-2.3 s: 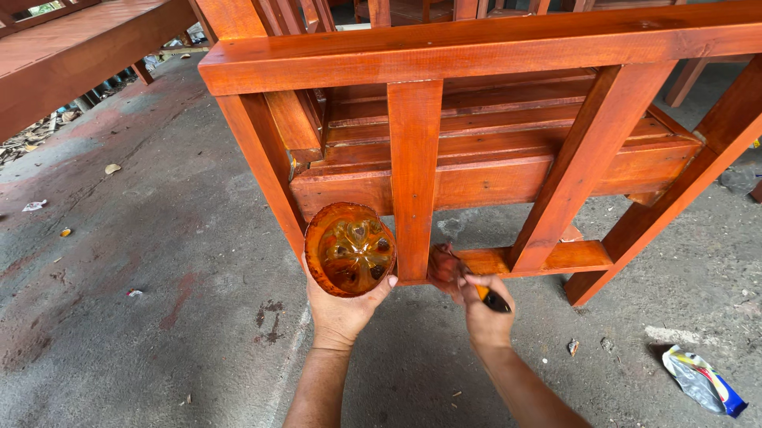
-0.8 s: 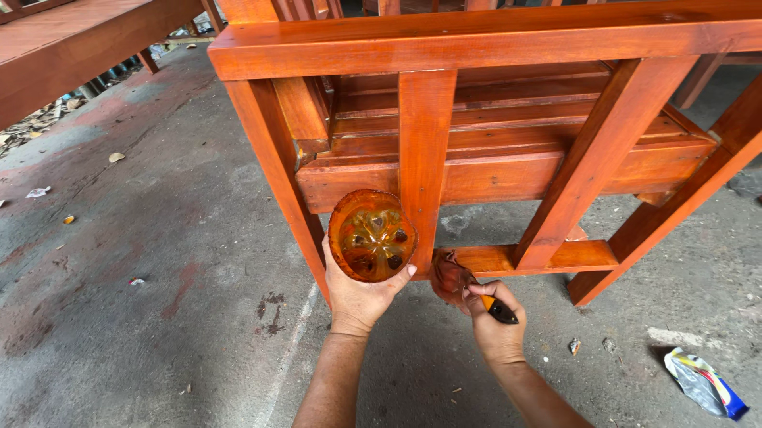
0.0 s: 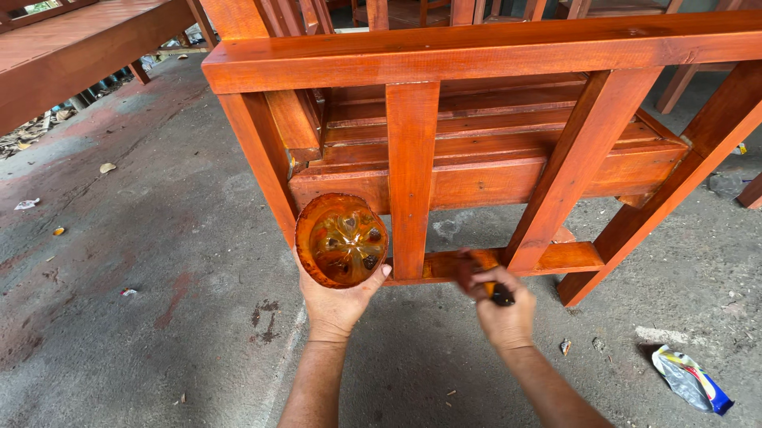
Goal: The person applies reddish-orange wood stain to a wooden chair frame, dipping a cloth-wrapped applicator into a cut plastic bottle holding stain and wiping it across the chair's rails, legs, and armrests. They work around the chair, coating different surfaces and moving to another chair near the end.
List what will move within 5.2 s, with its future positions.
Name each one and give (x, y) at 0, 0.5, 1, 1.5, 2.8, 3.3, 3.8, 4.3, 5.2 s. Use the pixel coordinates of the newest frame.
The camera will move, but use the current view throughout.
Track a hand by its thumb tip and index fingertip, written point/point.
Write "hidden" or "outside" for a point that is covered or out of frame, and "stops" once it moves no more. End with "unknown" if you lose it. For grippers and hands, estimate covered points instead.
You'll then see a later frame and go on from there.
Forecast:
cut plastic bottle cup of stain: (341, 241) (295, 244) (305, 234) (324, 221) (272, 272) (243, 268) (228, 274) (333, 265) (550, 226)
cloth-wrapped brush with black and yellow handle: (482, 281) (363, 322) (439, 297) (537, 290) (371, 314) (330, 327) (312, 229) (302, 94) outside
left hand: (387, 268)/(321, 230) (348, 265)/(271, 234) (358, 255)/(282, 224) (379, 244)/(303, 215) (323, 283)/(245, 262) (298, 271)/(225, 262) (282, 271)/(189, 265) (359, 239)/(278, 208) (568, 227)/(495, 172)
right hand: (475, 286)/(473, 282) (363, 338)/(359, 334) (441, 311)/(437, 305) (536, 304)/(535, 296) (367, 309)/(365, 307) (338, 340)/(333, 340) (332, 249)/(320, 245) (312, 124)/(309, 104) outside

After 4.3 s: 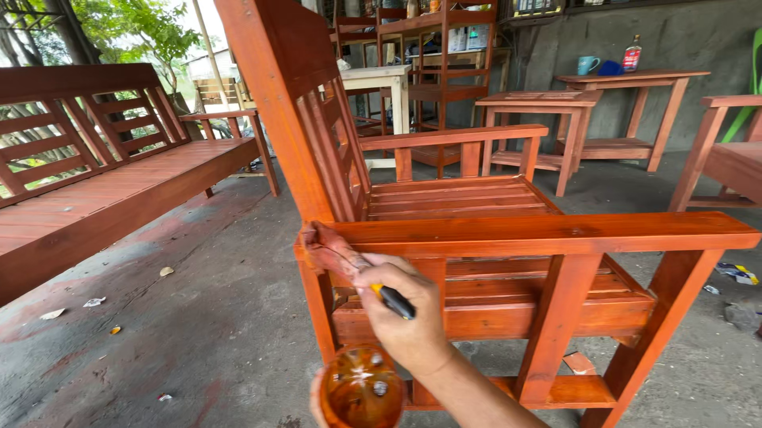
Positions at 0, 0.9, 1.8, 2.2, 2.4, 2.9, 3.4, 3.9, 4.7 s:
cut plastic bottle cup of stain: (361, 390) (554, 364) (517, 390) (543, 388) (531, 408) (404, 425) (371, 337) (444, 293) (661, 237)
cloth-wrapped brush with black and yellow handle: (355, 269) outside (491, 237) (646, 319) outside (560, 299) (464, 207) (453, 265) (693, 189)
left hand: (385, 365)/(319, 334) (571, 366)/(501, 309) (568, 376)/(501, 320) (563, 357)/(502, 317) (546, 373)/(489, 341) (405, 384)/(381, 382) (394, 387)/(321, 286) (463, 326)/(392, 256) (678, 276)/(610, 196)
right hand: (359, 286)/(359, 277) outside (489, 237)/(498, 234) (655, 324)/(667, 318) outside (553, 307)/(559, 296) (484, 231)/(478, 211) (442, 278)/(447, 263) (672, 196)/(668, 173)

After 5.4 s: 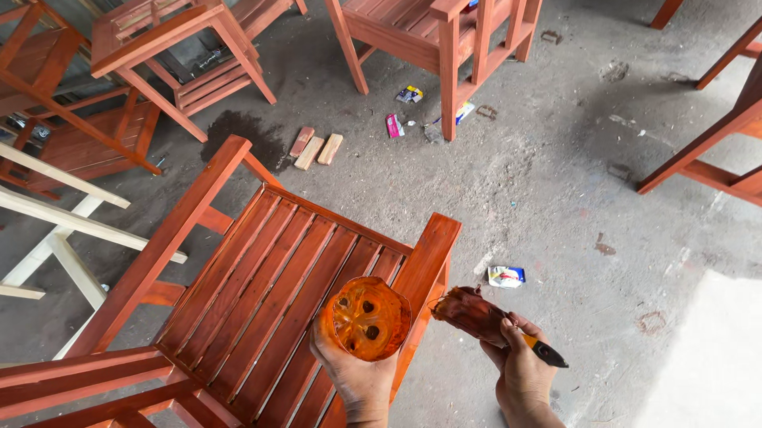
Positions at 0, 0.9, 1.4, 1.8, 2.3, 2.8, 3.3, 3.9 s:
cloth-wrapped brush with black and yellow handle: (498, 327) (477, 330) (470, 341) (474, 335) (475, 334) (484, 305) (471, 331) (497, 262)
right hand: (507, 322)/(512, 319) (482, 324)/(487, 324) (475, 337)/(481, 336) (476, 331)/(478, 330) (478, 330)/(479, 328) (490, 305)/(493, 303) (473, 327)/(479, 325) (500, 256)/(507, 257)

